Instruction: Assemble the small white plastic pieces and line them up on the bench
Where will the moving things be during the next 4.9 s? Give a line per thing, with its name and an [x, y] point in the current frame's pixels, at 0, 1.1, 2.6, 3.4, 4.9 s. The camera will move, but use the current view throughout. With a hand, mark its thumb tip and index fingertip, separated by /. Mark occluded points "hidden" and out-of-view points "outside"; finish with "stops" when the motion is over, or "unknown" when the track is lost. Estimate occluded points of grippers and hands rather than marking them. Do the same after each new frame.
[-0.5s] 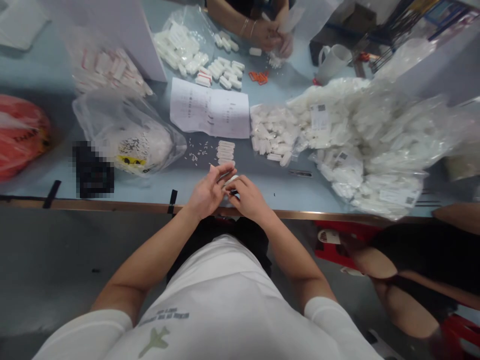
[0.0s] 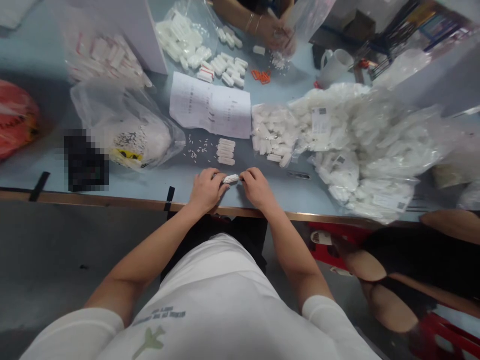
left hand: [228, 185]/[225, 177] [229, 186]/[226, 181] [228, 186]/[225, 181] [213, 175]/[213, 174] [230, 184]/[230, 173]
right hand: [245, 179]/[238, 180] [243, 182]/[236, 182] [242, 187]/[235, 181] [249, 186]/[242, 176] [250, 188]/[247, 189]

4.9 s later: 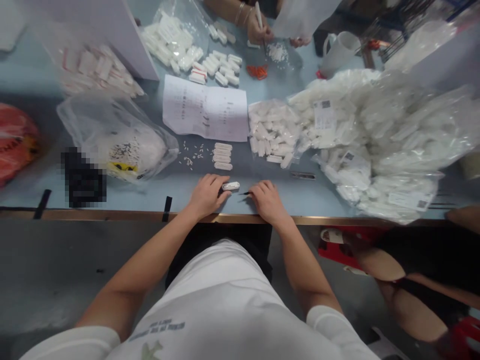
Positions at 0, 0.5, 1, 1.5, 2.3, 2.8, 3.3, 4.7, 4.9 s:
black tweezers: [247, 193] [261, 178] [254, 185] stops
right hand: [249, 193]/[247, 194] [254, 177]/[255, 169] [244, 180]/[245, 184] stops

